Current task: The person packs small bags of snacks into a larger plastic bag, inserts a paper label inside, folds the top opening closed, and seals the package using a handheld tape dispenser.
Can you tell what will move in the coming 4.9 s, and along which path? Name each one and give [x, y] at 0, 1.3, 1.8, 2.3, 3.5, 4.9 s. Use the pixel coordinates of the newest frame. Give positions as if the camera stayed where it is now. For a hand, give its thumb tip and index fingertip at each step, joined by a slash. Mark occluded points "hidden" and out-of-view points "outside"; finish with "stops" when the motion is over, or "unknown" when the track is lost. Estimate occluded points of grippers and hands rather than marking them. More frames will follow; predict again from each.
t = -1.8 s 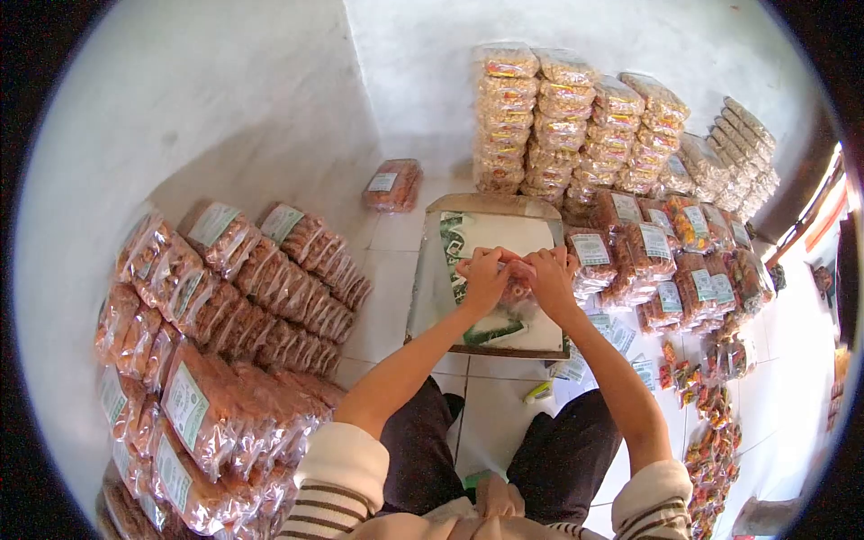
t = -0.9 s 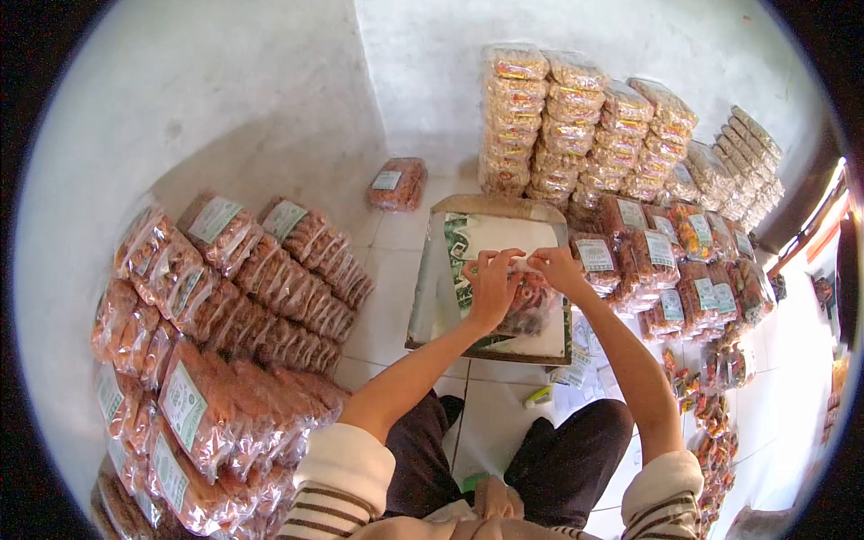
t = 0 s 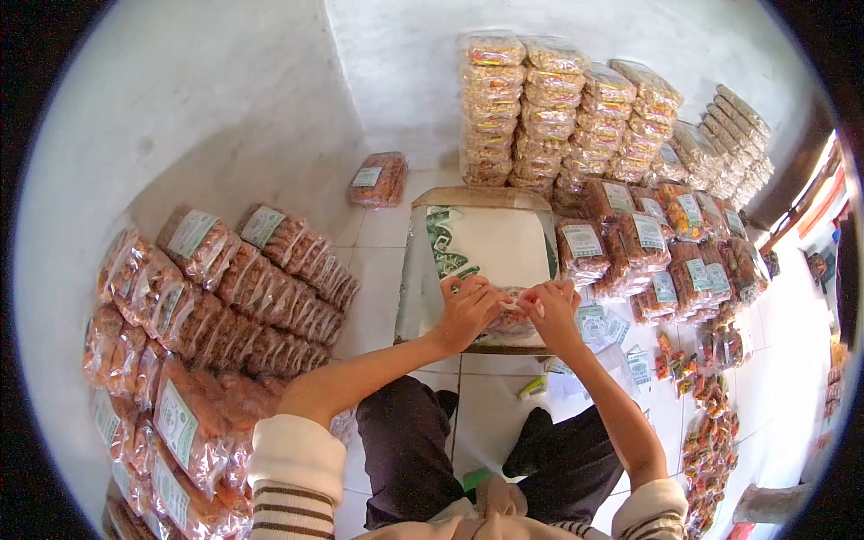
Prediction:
clear labeled bag of colorful snacks: [509, 315] [511, 323] [514, 315] [521, 310] [507, 318] [501, 343]
left hand: [502, 311]/[505, 298] [494, 310]/[506, 301] [500, 303]/[506, 297] [502, 304]/[509, 293] [507, 312]/[507, 300] [503, 325]/[500, 316]
right hand: [523, 304]/[527, 298] [529, 325]/[522, 304] [532, 316]/[526, 298] [526, 291]/[532, 286] [527, 315]/[524, 300] [513, 331]/[518, 323]

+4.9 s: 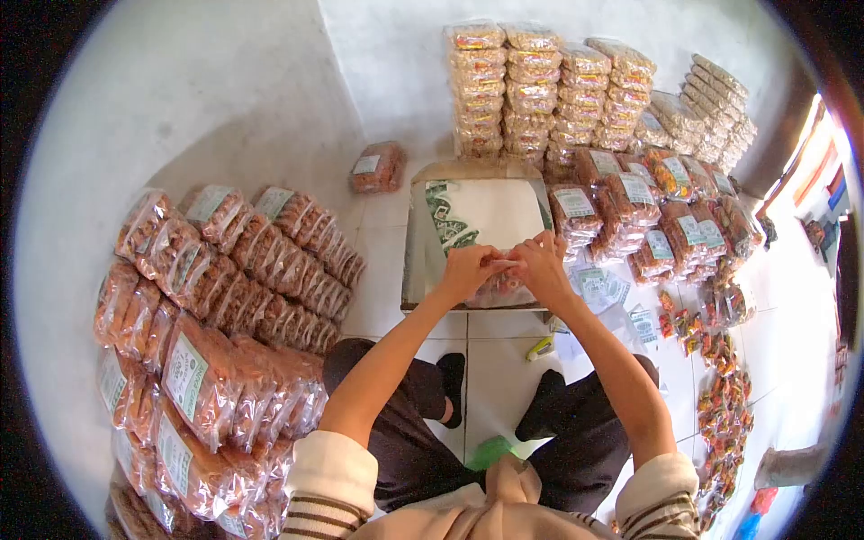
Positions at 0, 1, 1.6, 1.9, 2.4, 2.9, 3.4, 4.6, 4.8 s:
clear labeled bag of colorful snacks: [502, 281] [507, 249] stops
yellow-green stapler: [540, 348] [540, 348] [540, 348] [545, 339] [553, 325] [544, 312] [537, 313] [528, 295] [527, 297]
left hand: [503, 263]/[499, 256] [509, 291]/[510, 296] [519, 296]/[516, 298] [518, 294]/[515, 299] [521, 291]/[518, 295] [514, 288]/[513, 291] [515, 290]/[513, 293] [520, 289]/[518, 288] [520, 286]/[520, 291]
right hand: [512, 268]/[516, 259] [524, 294]/[523, 290] [562, 338]/[571, 345] [535, 338]/[560, 353] [564, 322]/[573, 318] [535, 317]/[541, 298] [526, 312]/[543, 303] [532, 280]/[526, 286] [532, 281]/[527, 287]

